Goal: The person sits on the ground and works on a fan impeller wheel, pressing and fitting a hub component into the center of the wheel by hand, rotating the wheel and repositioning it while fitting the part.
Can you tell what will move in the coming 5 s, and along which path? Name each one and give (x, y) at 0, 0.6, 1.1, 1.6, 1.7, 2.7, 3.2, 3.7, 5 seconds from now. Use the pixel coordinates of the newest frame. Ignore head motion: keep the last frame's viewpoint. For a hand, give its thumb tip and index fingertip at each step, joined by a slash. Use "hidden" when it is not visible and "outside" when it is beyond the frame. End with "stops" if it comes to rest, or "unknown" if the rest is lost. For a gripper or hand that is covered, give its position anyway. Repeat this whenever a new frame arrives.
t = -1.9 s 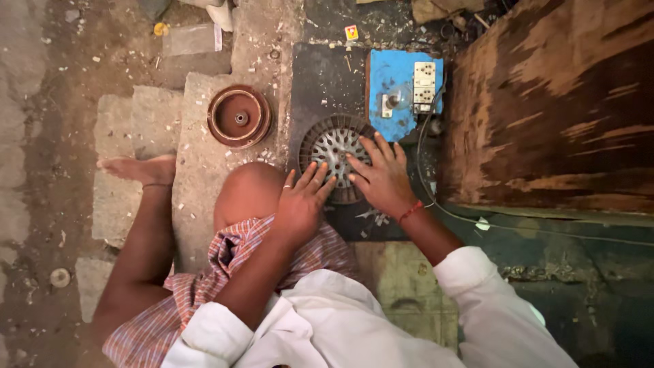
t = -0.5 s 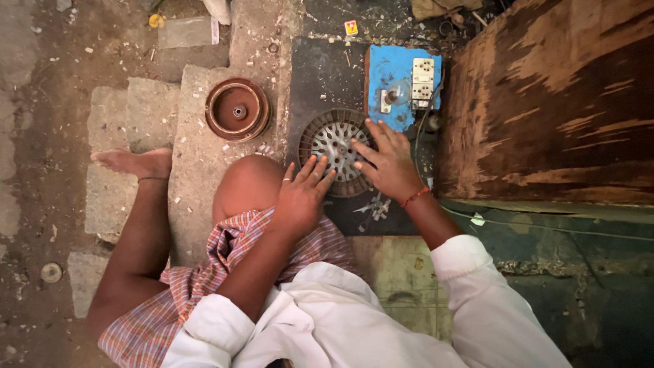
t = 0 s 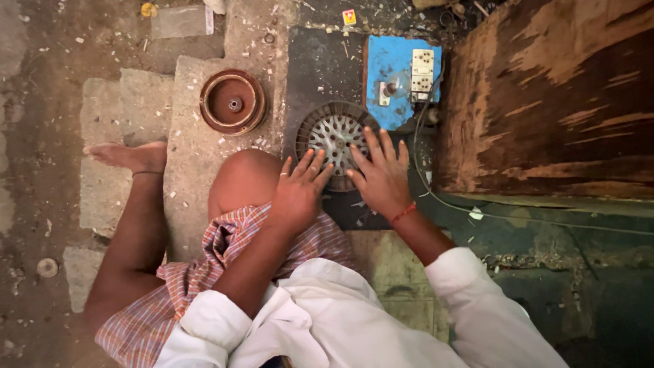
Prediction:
right hand: (349, 172)/(353, 147) (340, 171)/(354, 141) (341, 163)/(353, 133) (347, 179)/(353, 152) (347, 178)/(351, 152) (356, 172)/(340, 154) (358, 181)/(347, 155) (346, 186)/(343, 156) (347, 188)/(345, 158)

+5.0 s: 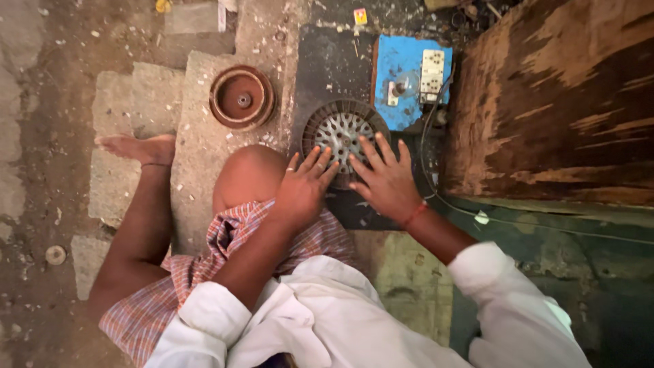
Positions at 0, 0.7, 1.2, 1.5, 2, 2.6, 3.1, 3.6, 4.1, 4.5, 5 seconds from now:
right hand: (352, 187)/(351, 157) (358, 191)/(353, 162) (350, 186)/(349, 155) (354, 185)/(350, 156) (339, 199)/(354, 166) (336, 199)/(354, 161) (357, 191)/(355, 159) (359, 194)/(354, 164) (368, 171)/(366, 164) (366, 159)/(367, 154) (365, 179)/(365, 158)

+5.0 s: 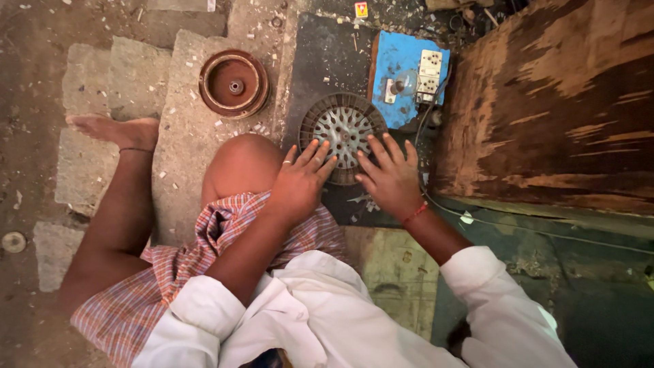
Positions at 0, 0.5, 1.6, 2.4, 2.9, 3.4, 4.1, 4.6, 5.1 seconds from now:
right hand: (358, 175)/(359, 154) (356, 175)/(356, 151) (354, 168)/(351, 145) (351, 169)/(349, 145) (356, 177)/(355, 152) (363, 176)/(359, 154) (351, 175)/(353, 148) (350, 181)/(356, 155) (350, 182)/(355, 154)

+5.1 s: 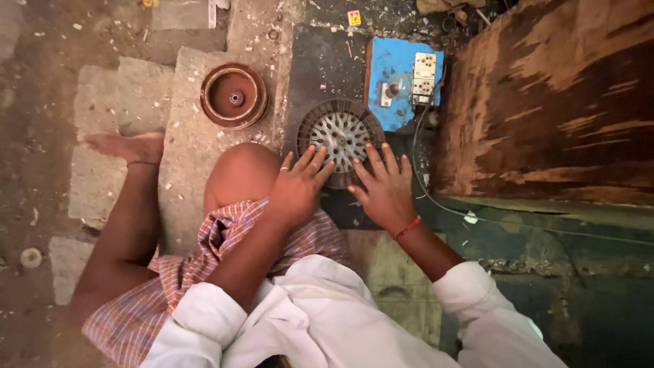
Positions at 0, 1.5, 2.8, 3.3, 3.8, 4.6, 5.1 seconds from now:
right hand: (350, 186)/(355, 158) (368, 165)/(364, 160) (367, 176)/(357, 156) (361, 183)/(356, 158) (348, 175)/(352, 148) (345, 165)/(354, 133) (343, 161)/(351, 131)

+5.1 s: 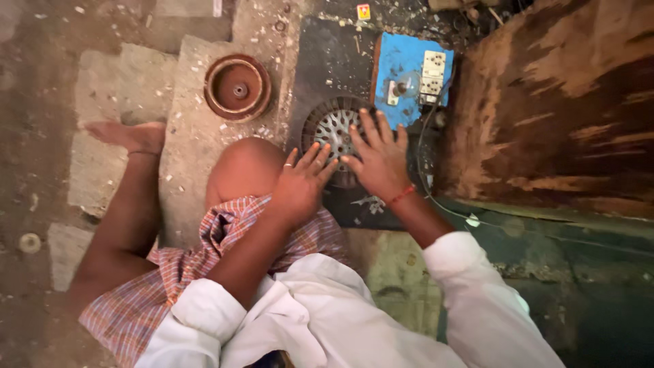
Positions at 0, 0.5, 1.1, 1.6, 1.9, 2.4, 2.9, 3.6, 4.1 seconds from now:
right hand: (347, 159)/(355, 129) (349, 160)/(355, 132) (351, 157)/(360, 130) (353, 152)/(357, 127) (354, 156)/(357, 131) (352, 168)/(358, 142) (348, 169)/(354, 145) (347, 172)/(344, 148) (353, 177)/(347, 151)

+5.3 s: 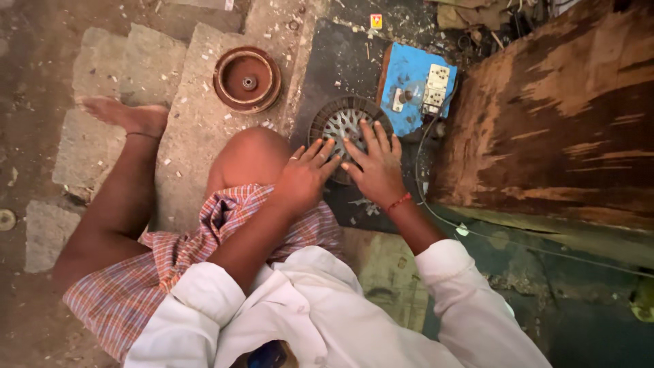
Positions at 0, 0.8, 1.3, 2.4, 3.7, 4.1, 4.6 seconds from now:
right hand: (346, 167)/(347, 143) (341, 160)/(346, 135) (341, 157)/(345, 132) (345, 144)/(349, 122) (346, 164)/(348, 142) (347, 168)/(341, 145) (344, 167)/(336, 148)

